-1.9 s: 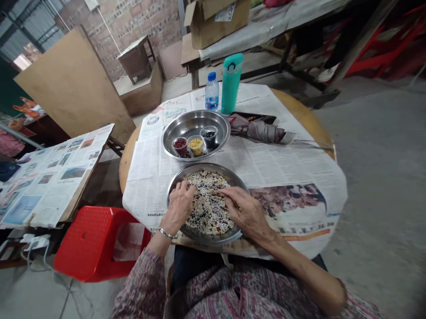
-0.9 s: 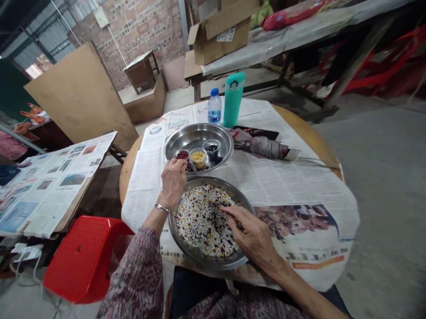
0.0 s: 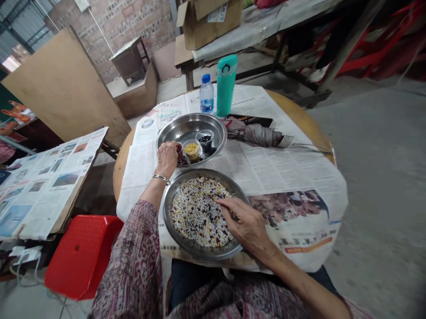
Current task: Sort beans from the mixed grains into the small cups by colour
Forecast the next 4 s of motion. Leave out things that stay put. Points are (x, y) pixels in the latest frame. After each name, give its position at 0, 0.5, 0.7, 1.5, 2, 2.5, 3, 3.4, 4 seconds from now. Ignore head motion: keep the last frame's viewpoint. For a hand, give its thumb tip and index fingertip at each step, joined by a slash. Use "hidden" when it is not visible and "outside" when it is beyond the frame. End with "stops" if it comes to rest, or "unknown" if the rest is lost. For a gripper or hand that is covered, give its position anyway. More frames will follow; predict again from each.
left hand: (173, 147)/(178, 148) (182, 193)/(186, 194) (194, 207)/(199, 206) (193, 193)/(197, 192) (218, 229)/(223, 224) (195, 217)/(196, 218) (188, 229)/(193, 226) (190, 230)/(195, 234) (191, 230)/(197, 228)
right hand: (225, 207)/(215, 202) (224, 206)/(213, 199) (222, 207)/(212, 200) (228, 206)/(216, 196) (229, 207)/(217, 197) (222, 205)/(213, 193) (199, 223)/(191, 217) (216, 219)/(205, 219) (207, 222)/(199, 225)

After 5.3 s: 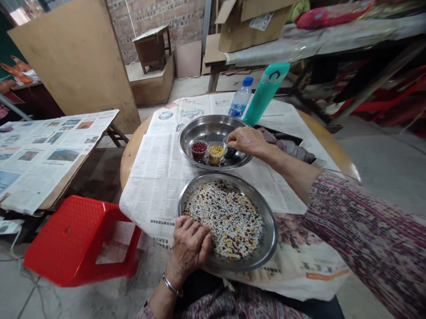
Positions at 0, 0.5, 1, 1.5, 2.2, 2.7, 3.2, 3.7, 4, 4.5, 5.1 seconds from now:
left hand: (209, 234)/(212, 234) (210, 233)/(211, 235) (209, 233)/(212, 234) (208, 235)/(205, 226) (208, 234)/(207, 227) (208, 234)/(205, 223) stops
right hand: (230, 144)/(226, 145) (227, 195)/(226, 199) (215, 194)/(214, 197) (217, 219)/(213, 220) (235, 242)/(236, 253) (201, 198)/(196, 192) (225, 223)/(222, 225) (231, 214)/(217, 214) (243, 204)/(233, 199) (237, 219)/(224, 222) (223, 201)/(207, 197)

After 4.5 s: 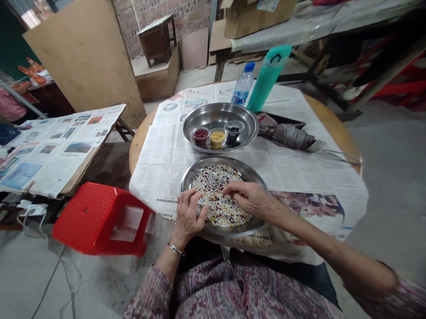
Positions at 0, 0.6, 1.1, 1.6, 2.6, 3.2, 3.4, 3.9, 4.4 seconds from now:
left hand: (206, 206)/(204, 195) (203, 206)/(203, 198) (204, 206)/(203, 196) (204, 206)/(204, 198) (225, 183)/(229, 178) (242, 217)/(247, 213) (244, 204)/(250, 200) (204, 193)/(214, 192) (235, 187)/(241, 187)
right hand: (233, 195)/(222, 198) (222, 181)/(207, 178) (212, 213)/(207, 216) (219, 187)/(207, 183) (250, 205)/(241, 191) (253, 205)/(245, 190) stops

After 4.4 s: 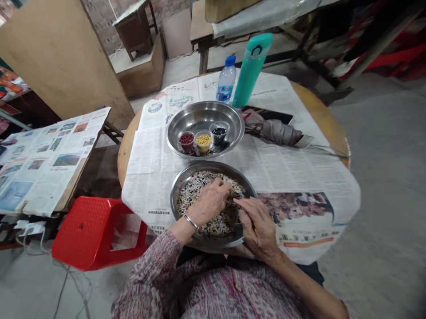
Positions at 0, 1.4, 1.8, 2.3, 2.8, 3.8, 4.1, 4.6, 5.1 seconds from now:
left hand: (225, 194)/(231, 193) (209, 202)/(212, 202) (217, 222)/(220, 213) (205, 193)/(206, 191) (234, 221)/(243, 209) (189, 212)/(194, 212) stops
right hand: (242, 213)/(234, 201) (242, 213)/(234, 200) (242, 213)/(234, 201) (242, 213)/(233, 200) (246, 214)/(237, 200) (215, 189)/(207, 186) (200, 188)/(197, 184) (223, 196)/(217, 194) (211, 211)/(204, 207)

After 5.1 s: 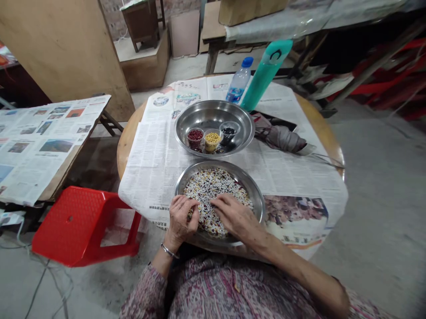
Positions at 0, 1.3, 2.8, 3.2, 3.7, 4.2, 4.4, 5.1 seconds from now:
small red bean: hidden hidden hidden hidden hidden (207, 191) (207, 165) (193, 135)
right hand: (216, 208)/(208, 205) (218, 183)/(205, 177) (207, 184)/(201, 182) (220, 186)/(214, 184) (216, 202)/(205, 203) (211, 193)/(203, 194) (209, 166)/(204, 167) (194, 137)/(193, 138)

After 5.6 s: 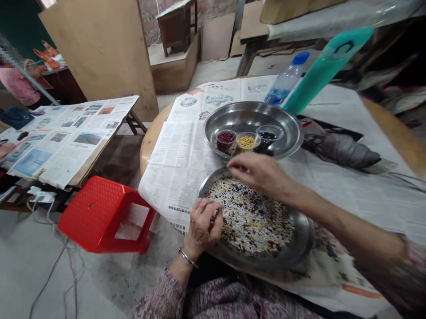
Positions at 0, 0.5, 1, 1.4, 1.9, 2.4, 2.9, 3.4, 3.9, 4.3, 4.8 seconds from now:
right hand: (231, 168)/(228, 170) (243, 198)/(236, 200) (236, 228)/(229, 229) (249, 199)/(239, 193) (216, 215)/(210, 209) (276, 214)/(268, 211) (277, 229)/(273, 228) (280, 232)/(275, 230) (280, 232)/(275, 229) (279, 231)/(280, 239) (281, 230)/(285, 244)

